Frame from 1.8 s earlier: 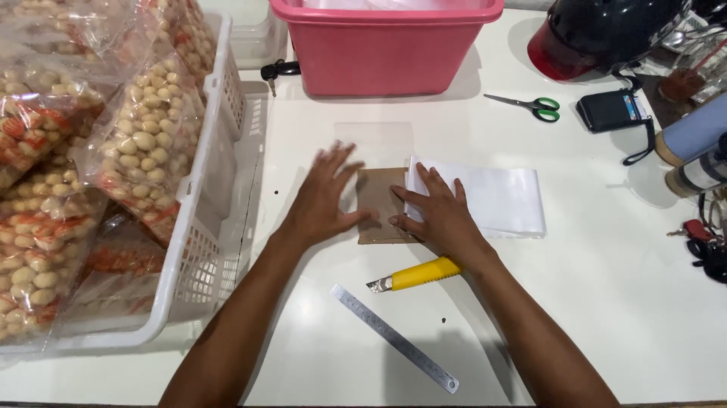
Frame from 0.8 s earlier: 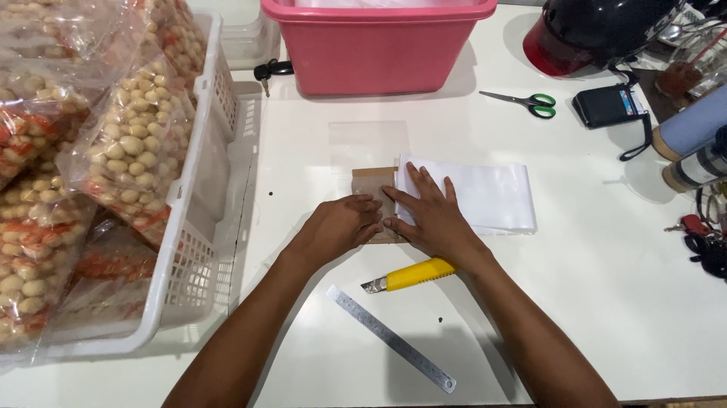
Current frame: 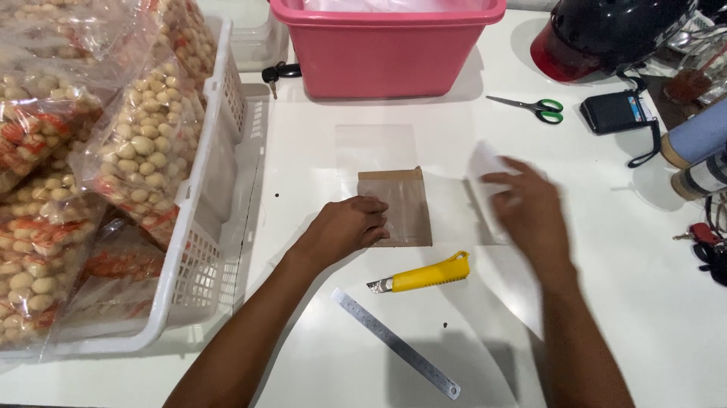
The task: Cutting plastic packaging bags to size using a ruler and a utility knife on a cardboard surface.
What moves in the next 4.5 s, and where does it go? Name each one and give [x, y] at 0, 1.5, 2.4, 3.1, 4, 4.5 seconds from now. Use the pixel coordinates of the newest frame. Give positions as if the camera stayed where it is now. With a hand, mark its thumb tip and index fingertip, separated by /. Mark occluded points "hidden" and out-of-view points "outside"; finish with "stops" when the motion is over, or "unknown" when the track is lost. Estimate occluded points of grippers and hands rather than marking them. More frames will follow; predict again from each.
stack of plastic bags: [495, 193] [606, 211] stops
steel ruler: [396, 343] [396, 343] [396, 343] [404, 324] [437, 262] [430, 256]
left hand: [384, 233]/[383, 226] [395, 233]/[393, 216] [401, 231]/[404, 211] [395, 231]/[403, 209] [400, 231]/[403, 201] [403, 231]/[402, 203]
right hand: [504, 195]/[481, 180] [456, 219]/[456, 189] [429, 240]/[423, 228] [441, 329]/[432, 327] [476, 270]/[474, 279] [468, 252]/[454, 252]

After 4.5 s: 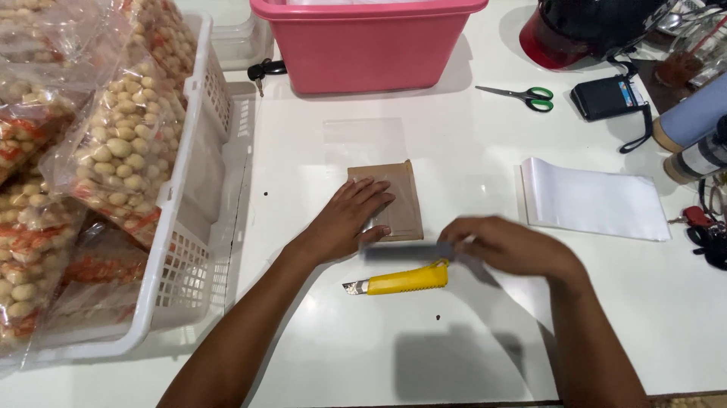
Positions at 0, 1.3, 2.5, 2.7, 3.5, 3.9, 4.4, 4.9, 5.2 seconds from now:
steel ruler: [420, 252] [474, 166] [408, 202] stops
yellow utility knife: [399, 280] [399, 280] [399, 280] [399, 280] [399, 280] [395, 287] [448, 204] [421, 204] [415, 205]
left hand: [392, 227]/[392, 199] [392, 230]/[396, 195] [397, 227]/[395, 201] [401, 206]/[405, 180] [407, 223]/[402, 187] [411, 234]/[400, 189] stops
right hand: [458, 246]/[444, 247] [482, 188]/[475, 166] [411, 225]/[403, 198] [411, 226]/[403, 198] [418, 215]/[416, 193] [409, 313]/[402, 282] [464, 217]/[459, 179] [435, 209]/[429, 189] [428, 212]/[425, 188]

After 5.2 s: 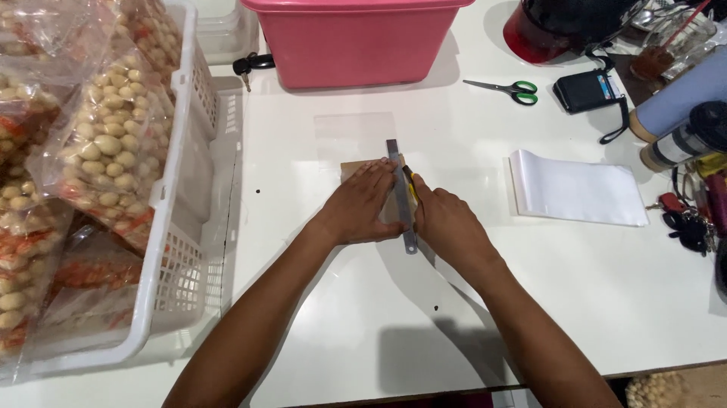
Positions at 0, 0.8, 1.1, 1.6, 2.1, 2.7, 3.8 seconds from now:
yellow utility knife: [417, 198] [423, 188] [463, 160] [450, 167] [449, 163] [440, 164] [425, 197]
right hand: [423, 205]/[419, 182] [430, 199]/[420, 166] [458, 174]/[448, 168] [422, 208]/[430, 179] [423, 204]/[430, 174] [442, 184]/[435, 148] [421, 199]/[420, 197]

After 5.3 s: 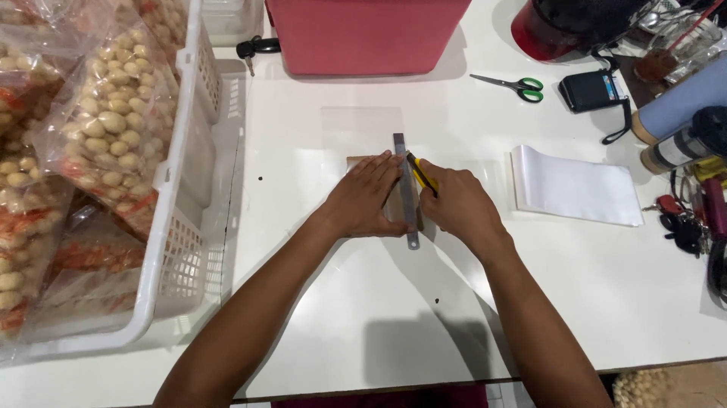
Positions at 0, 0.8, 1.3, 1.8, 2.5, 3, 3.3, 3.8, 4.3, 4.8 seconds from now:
steel ruler: [406, 190] [406, 191] [403, 190] [387, 192] [385, 192] [388, 193] [392, 191] [393, 189] [396, 179] [396, 179]
yellow utility knife: [429, 185] [466, 164] [475, 156] [479, 156] [463, 156] [454, 154] [466, 155] [456, 156] [454, 151] [451, 148]
clear plastic bag: [417, 194] [416, 195] [413, 194] [397, 195] [394, 195] [397, 195] [401, 195] [397, 193] [378, 180] [397, 176]
left hand: [412, 233]/[400, 173] [412, 232]/[402, 171] [411, 231]/[405, 167] [394, 233]/[397, 179] [391, 234]/[395, 180] [394, 233]/[399, 180] [401, 233]/[402, 179] [401, 207]/[394, 168] [368, 185]/[368, 160] [402, 184]/[400, 165]
right hand: [428, 192]/[428, 172] [438, 194]/[447, 173] [433, 188]/[456, 161] [442, 185]/[465, 156] [418, 197]/[447, 158] [410, 203]/[437, 158] [428, 199]/[451, 158] [448, 171]/[439, 160] [444, 171]/[439, 158] [405, 182]/[404, 183]

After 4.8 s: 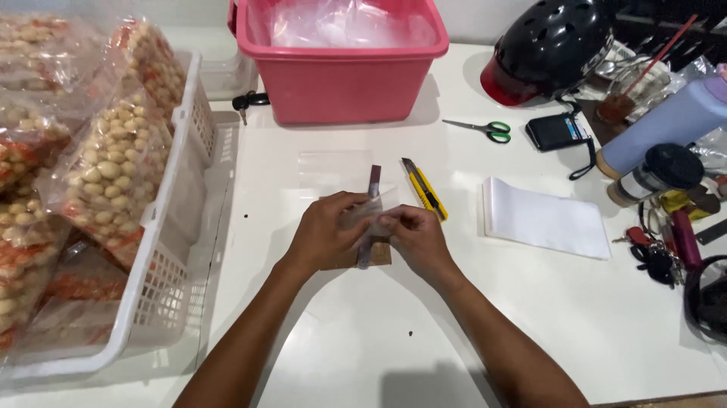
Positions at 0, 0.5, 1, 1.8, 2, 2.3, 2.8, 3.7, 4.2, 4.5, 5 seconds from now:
clear plastic bag: [369, 212] [371, 192] [379, 191] [375, 196] [376, 193] [381, 206] [378, 204] [379, 232] [370, 224] [359, 225] [387, 216]
left hand: [372, 220]/[370, 201] [353, 202]/[357, 194] [345, 198]/[352, 195] [343, 195]/[342, 195] [331, 189]/[340, 194] [336, 198]/[339, 195] [348, 205]/[341, 205] [359, 225]/[358, 209] [358, 220]/[354, 208] [355, 224]/[348, 214] [351, 226]/[357, 212]
right hand: [377, 218]/[378, 218] [407, 196]/[406, 195] [411, 196]/[417, 195] [418, 191]/[421, 188] [421, 188]/[425, 189] [428, 190]/[428, 192] [410, 205]/[412, 203] [411, 202]/[411, 203] [402, 212]/[410, 208] [391, 224]/[391, 216] [417, 199]/[413, 189]

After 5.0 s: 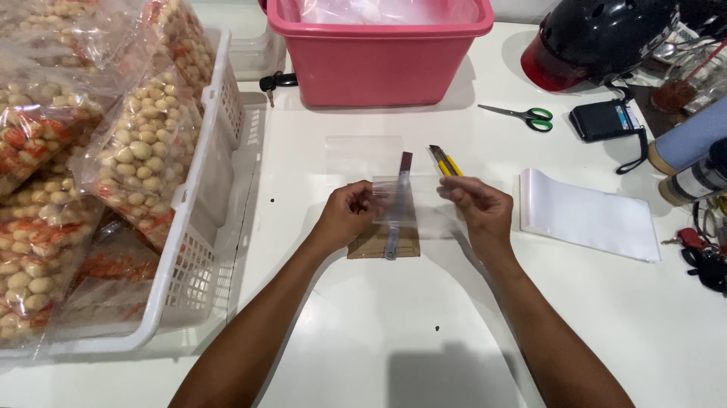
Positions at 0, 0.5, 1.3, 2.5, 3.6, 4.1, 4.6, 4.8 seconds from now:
clear plastic bag: [416, 206] [416, 201] [412, 200] [397, 175] [381, 219] [408, 226] [406, 217] [413, 205]
left hand: [377, 215]/[384, 201] [393, 217]/[387, 198] [389, 205]/[386, 199] [380, 188]/[377, 186] [383, 194]/[385, 192] [382, 194]/[385, 192] [380, 188]/[383, 186] [398, 209]/[388, 176]
right hand: [451, 190]/[446, 180] [438, 197]/[447, 178] [426, 207]/[439, 177] [462, 180]/[461, 177] [414, 234]/[438, 165] [442, 210]/[446, 207] [419, 223]/[425, 196] [426, 214]/[436, 188]

